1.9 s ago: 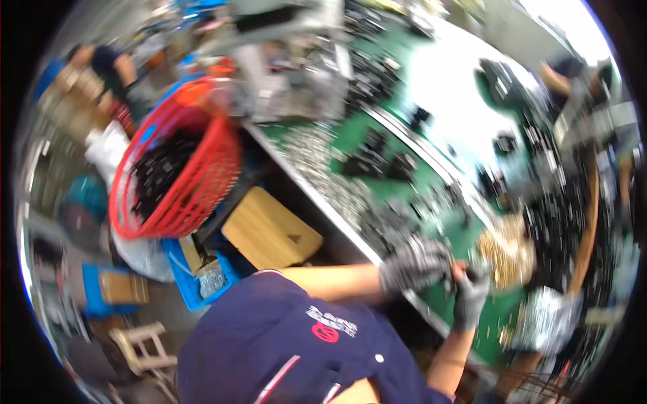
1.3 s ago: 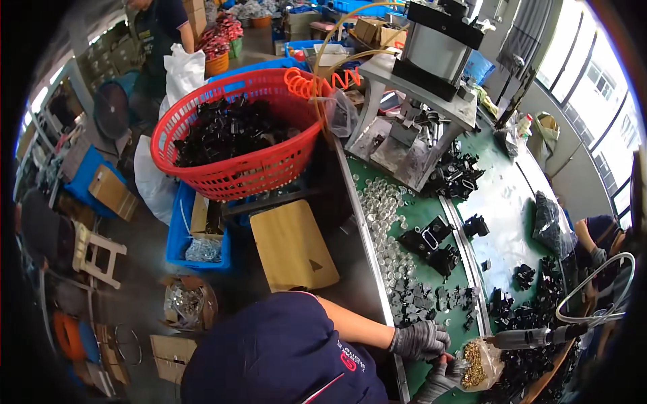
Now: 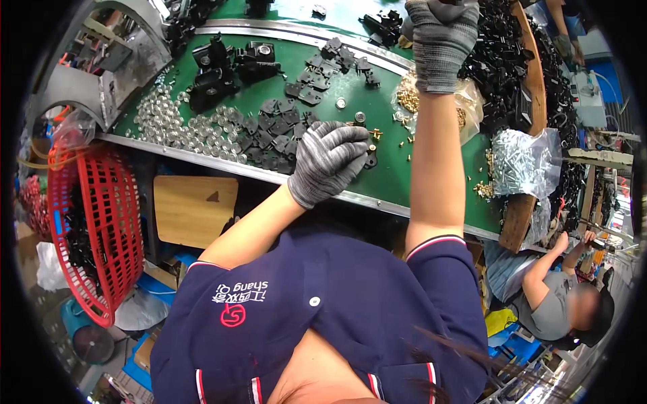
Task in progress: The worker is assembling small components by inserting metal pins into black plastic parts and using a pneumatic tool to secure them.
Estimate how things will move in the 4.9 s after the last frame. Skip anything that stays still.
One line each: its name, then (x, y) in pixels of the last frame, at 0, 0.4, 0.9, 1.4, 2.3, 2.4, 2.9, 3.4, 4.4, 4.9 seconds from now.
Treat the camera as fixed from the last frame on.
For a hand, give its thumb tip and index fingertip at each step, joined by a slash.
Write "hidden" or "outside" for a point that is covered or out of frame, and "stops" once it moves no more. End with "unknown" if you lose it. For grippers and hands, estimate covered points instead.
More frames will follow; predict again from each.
silver pneumatic screwdriver: (447, 5) (453, 98) (451, 102) (441, 101) outside stops
black plastic housing assembly: (368, 158) (367, 159) (367, 158) (367, 161) (439, 102) (479, 51) hidden hidden hidden hidden
black plastic housing assembly: (257, 61) (257, 61) (257, 61) (257, 61) (259, 64) (261, 64) (312, 104) (349, 162) (340, 168) (340, 168)
left hand: (363, 158)/(364, 149) (361, 158)/(363, 149) (360, 158)/(364, 148) (360, 161)/(364, 151) (250, 72)/(257, 41) (254, 74)/(267, 41) (320, 96)/(312, 70) (339, 179)/(347, 156) (337, 95)/(336, 85) (333, 105)/(334, 96)
right hand: (393, 7)/outside (408, 93)/(421, 62) (394, 103)/(414, 76) (387, 112)/(395, 74) (412, 110)/(425, 90) (470, 56)/(481, 44) (301, 146)/(329, 85) (361, 165)/(360, 137) (404, 106)/(408, 100) (401, 103)/(404, 101)

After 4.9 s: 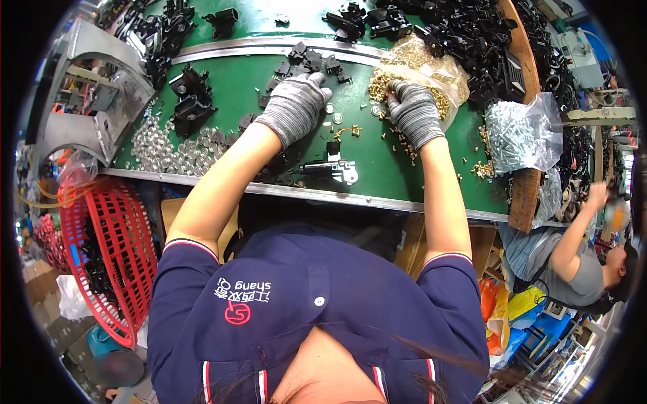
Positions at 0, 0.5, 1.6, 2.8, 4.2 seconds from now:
silver pneumatic screwdriver: outside outside hidden hidden (441, 119)
black plastic housing assembly: (330, 169) (330, 169) (345, 176) (349, 179) (355, 180)
left hand: (315, 108)/(315, 99) (312, 104)/(317, 94) (337, 174)/(343, 165) (338, 179)/(342, 173) (341, 180)/(341, 175)
right hand: (385, 94)/(389, 92) (390, 99)/(392, 95) (370, 172)/(366, 165) (350, 174)/(348, 168) (373, 124)/(402, 77)

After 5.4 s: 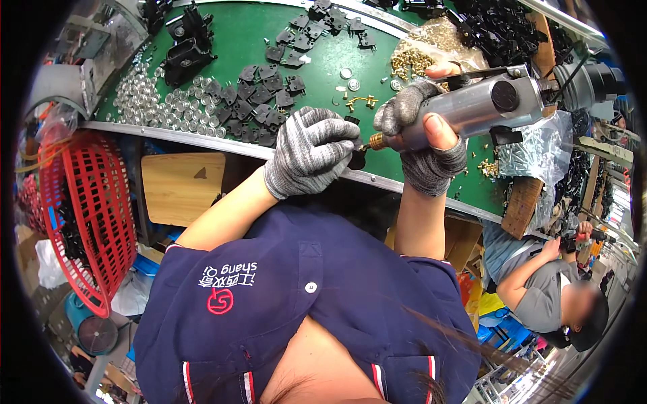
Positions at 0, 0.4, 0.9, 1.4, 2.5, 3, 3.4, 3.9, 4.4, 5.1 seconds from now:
silver pneumatic screwdriver: (475, 106) (456, 113) (467, 42) stops
black plastic housing assembly: hidden (355, 158) (330, 146) (527, 7) hidden hidden hidden hidden hidden hidden
black plastic housing assembly: (186, 61) (186, 61) (186, 61) (186, 61) (267, 82) (339, 141) stops
right hand: (427, 119)/(430, 66) (372, 126)/(401, 84) (337, 139)/(357, 86) (516, 8)/(525, 2) (352, 110)/(344, 107) (368, 137)/(362, 146) (365, 136)/(359, 141) (361, 139)/(359, 143) (369, 133)/(370, 133) (370, 126)/(367, 127)

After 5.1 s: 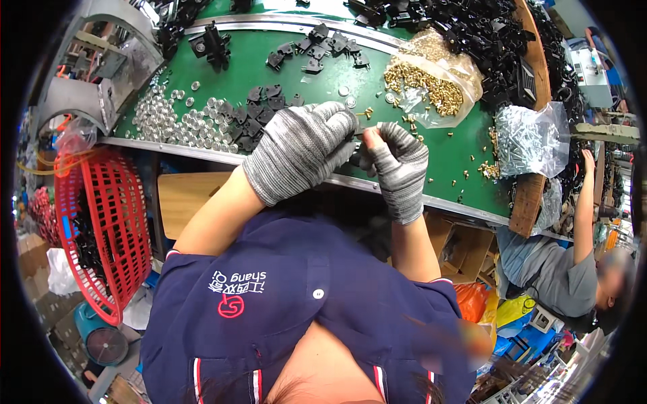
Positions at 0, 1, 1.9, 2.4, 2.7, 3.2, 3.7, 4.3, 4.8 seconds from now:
silver pneumatic screwdriver: (438, 45) (438, 45) (441, 34) (443, 28) (450, 86) (440, 87) (449, 83) (443, 86) (442, 101)
left hand: (345, 149)/(351, 128) (346, 154)/(354, 144) (349, 158)/(354, 150) stops
right hand: (367, 135)/(364, 136) (367, 139)/(366, 139) outside (377, 26)/outside (390, 83)/(401, 49) (374, 93)/(385, 57) (398, 81)/(399, 51) (374, 104)/(372, 66) (376, 116)/(382, 80)

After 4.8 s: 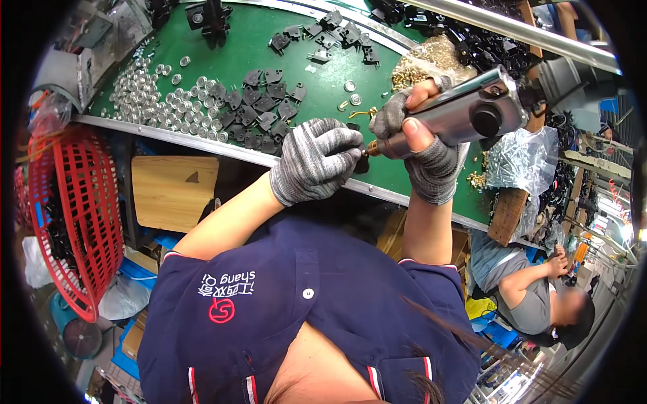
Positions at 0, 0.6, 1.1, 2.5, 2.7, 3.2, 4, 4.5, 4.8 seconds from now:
silver pneumatic screwdriver: (455, 116) outside stops
black plastic housing assembly: (360, 160) (340, 159) (511, 28) hidden hidden hidden hidden hidden hidden
black plastic housing assembly: (208, 19) (208, 19) (218, 19) (379, 146) (365, 147) (377, 154) (378, 156) (376, 156) (373, 159)
small black plastic cover plate: hidden hidden hidden (387, 48) (401, 66) (381, 133) hidden hidden hidden
left hand: (351, 161)/(357, 155) (269, 77)/(267, 53) (216, 23)/(217, 7) (376, 163)/(382, 119) (349, 159)/(369, 128) (365, 146)/(379, 125) (365, 151)/(376, 143) (362, 155)/(374, 145) (359, 159)/(371, 149)
right hand: (397, 125)/(403, 87) (339, 167)/(346, 123) (498, 30)/(512, 21) (378, 51)/(380, 41) (404, 63)/(396, 54) (384, 131)/(387, 131) (376, 95)/(378, 93) (366, 116)/(370, 111) (379, 129)/(382, 122)

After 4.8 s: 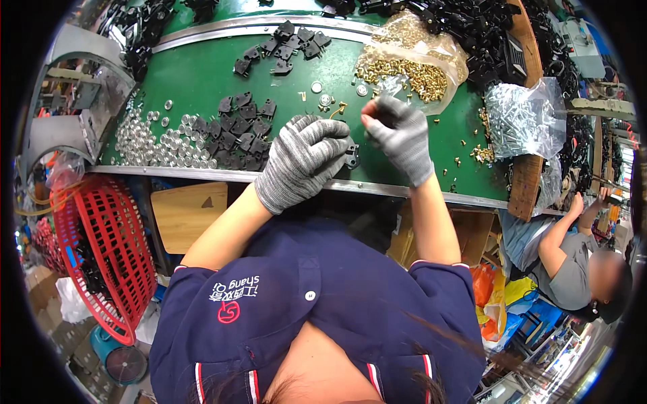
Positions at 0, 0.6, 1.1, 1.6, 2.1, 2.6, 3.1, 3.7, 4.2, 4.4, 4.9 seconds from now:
silver pneumatic screwdriver: outside outside outside outside (382, 22) (452, 74) (436, 83) (459, 74) outside stops
black plastic housing assembly: (350, 156) (349, 157) (348, 159) (352, 155) (353, 157) (353, 155) (353, 157) (353, 154) (432, 17) (488, 2) hidden
black plastic housing assembly: (202, 6) (202, 6) (202, 6) (202, 6) (202, 6) (202, 6) (202, 6) (202, 6) outside outside (240, 53)
left hand: (340, 158)/(346, 147) (340, 158)/(345, 146) (346, 158)/(348, 147) (343, 155)/(346, 146) (348, 159)/(350, 151) (346, 160)/(348, 149) (345, 159)/(348, 149) (345, 156)/(346, 147) (226, 12)/outside (219, 8)/outside (229, 57)/(232, 33)
right hand: (358, 124)/(359, 116) (352, 149)/(356, 145) (356, 153)/(357, 146) outside outside (377, 91)/(389, 43) (365, 106)/(376, 59) (383, 110)/(392, 41) (430, 38)/(441, 17) outside (276, 114)/(286, 76)

